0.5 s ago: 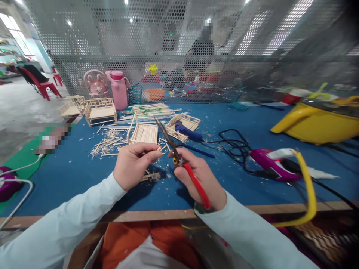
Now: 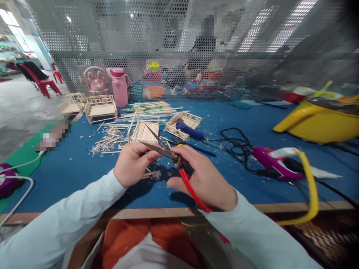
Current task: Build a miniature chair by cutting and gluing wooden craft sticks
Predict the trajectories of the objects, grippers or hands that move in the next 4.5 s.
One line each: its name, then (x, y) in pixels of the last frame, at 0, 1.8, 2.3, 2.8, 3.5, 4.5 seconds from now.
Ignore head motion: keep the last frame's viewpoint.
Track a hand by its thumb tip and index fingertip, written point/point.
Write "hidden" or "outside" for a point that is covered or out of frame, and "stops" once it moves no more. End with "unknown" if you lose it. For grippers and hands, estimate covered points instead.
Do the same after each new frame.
scissors with red and yellow handles: (181, 164) hidden (172, 173) (191, 172) (230, 167) (230, 167)
short wooden stick: (158, 152) (163, 141) (163, 144) (163, 151) (159, 146) (152, 143)
partly built miniature stick chair: (144, 131) (144, 131) (144, 131) (144, 131) (144, 131) (144, 138)
left hand: (162, 153)/(165, 154) (163, 142)/(158, 142) (163, 144)/(160, 145) (161, 151)/(160, 151) (161, 145)/(159, 151) (138, 137)/(146, 107)

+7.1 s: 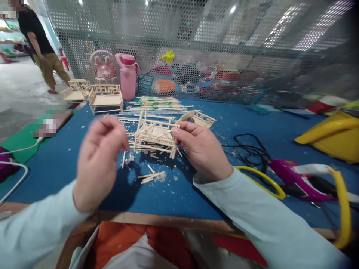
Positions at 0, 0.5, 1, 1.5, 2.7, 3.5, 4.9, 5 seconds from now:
short wooden stick: (173, 129) (167, 142) (171, 135) (158, 120) (145, 130) (155, 134) (154, 136) (154, 136)
partly built miniature stick chair: (155, 137) (148, 146) (151, 142) (171, 141) (163, 140) (160, 134) stops
left hand: (133, 130)/(131, 136) (157, 162)/(150, 163) (164, 171)/(164, 175) (164, 139)/(169, 109) (157, 136)/(155, 142) (150, 132)/(150, 129) (152, 139)/(147, 125) (151, 140)/(147, 124)
right hand: (167, 131)/(170, 133) (158, 146)/(163, 144) (163, 138)/(168, 138) (166, 120)/(170, 127) (170, 101)/(170, 106) (171, 135)/(163, 129) stops

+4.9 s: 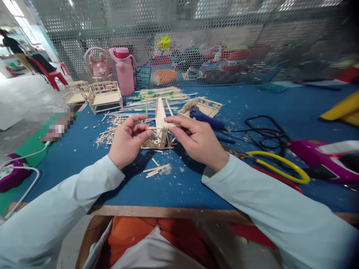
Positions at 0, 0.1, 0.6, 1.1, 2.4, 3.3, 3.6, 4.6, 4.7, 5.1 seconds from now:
blue hot glue gun: (206, 120) (206, 120) (206, 120) (206, 120) hidden (201, 114) (199, 115) (216, 99) (237, 87) (215, 123)
left hand: (154, 133)/(147, 118) (153, 133)/(148, 117) (157, 137)/(151, 118) (155, 133)/(149, 118) (158, 134)/(153, 119) (136, 124)/(137, 125) (149, 148)/(152, 145) (151, 130)/(149, 142) (151, 131)/(149, 143) (153, 131)/(151, 145)
right hand: (169, 127)/(162, 121) (170, 127)/(162, 121) (171, 126)/(163, 120) (170, 128)/(162, 121) (156, 135)/(153, 134) (199, 114)/(194, 106) (192, 119)/(194, 113) (207, 103)/(206, 106) (222, 94)/(215, 103) (215, 141)/(195, 140)

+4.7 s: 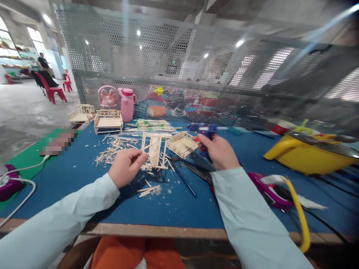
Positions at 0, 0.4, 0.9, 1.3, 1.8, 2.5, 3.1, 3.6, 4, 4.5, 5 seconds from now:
short wooden stick: (148, 153) (152, 150) (151, 149) (152, 148) (152, 148) (152, 150) (152, 152) (153, 155) (153, 166) (154, 183) hidden
blue hot glue gun: (205, 132) (192, 157) (184, 151) (184, 150) (185, 150) (194, 158) (194, 157) (219, 149) (187, 141) (189, 150) (189, 150)
left hand: (147, 155)/(143, 165) (148, 155)/(145, 166) (150, 157)/(145, 168) (150, 157)/(145, 168) (150, 157)/(145, 168) (149, 157)/(145, 165) (149, 157)/(145, 166) (150, 159)/(148, 166) (153, 172)/(153, 171) (151, 181)/(153, 158) (169, 189)/(177, 157)
right hand: (197, 134)/(193, 138) (191, 168)/(179, 166) (181, 161)/(172, 161) (181, 160)/(173, 161) (181, 160)/(174, 162) (193, 170)/(185, 174) (190, 167)/(185, 174) (210, 155)/(203, 161) (188, 147)/(185, 138) (169, 184)/(162, 179) (170, 184)/(167, 193)

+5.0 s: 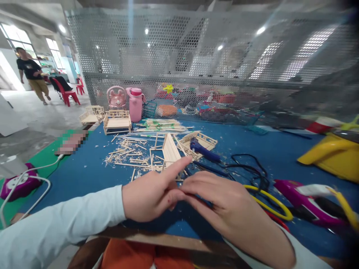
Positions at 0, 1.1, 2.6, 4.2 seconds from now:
short wooden stick: hidden (165, 162) (176, 169) (182, 149)
left hand: (182, 195)/(190, 160) (159, 165)/(165, 162) (167, 178)/(166, 168) (166, 138)/(170, 132)
right hand: (183, 191)/(179, 200) (172, 165)/(168, 167) (181, 168)/(172, 156) (181, 166)/(178, 152)

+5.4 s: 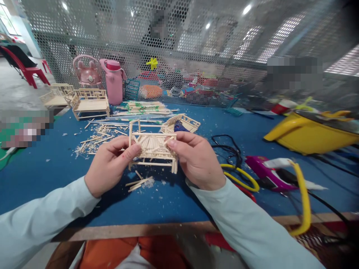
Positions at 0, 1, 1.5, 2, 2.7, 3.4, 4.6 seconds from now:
short wooden stick: (168, 140) (168, 141) (167, 136) (166, 135) (166, 136) (164, 130) (145, 140)
partly built miniature stick chair: (153, 146) (154, 147) (153, 145) (153, 145) (153, 145) (151, 142) (147, 160)
left hand: (142, 145)/(137, 157) (142, 146)/(139, 158) (141, 144)/(135, 159) (141, 145)/(136, 160) (141, 144)/(134, 160) (140, 143)/(135, 159) (142, 142)/(139, 124)
right hand: (164, 141)/(167, 141) (163, 143)/(166, 143) (167, 139)/(166, 138) (166, 137)/(165, 138) (164, 137)/(162, 141) (166, 137)/(160, 138) (152, 140)/(153, 151)

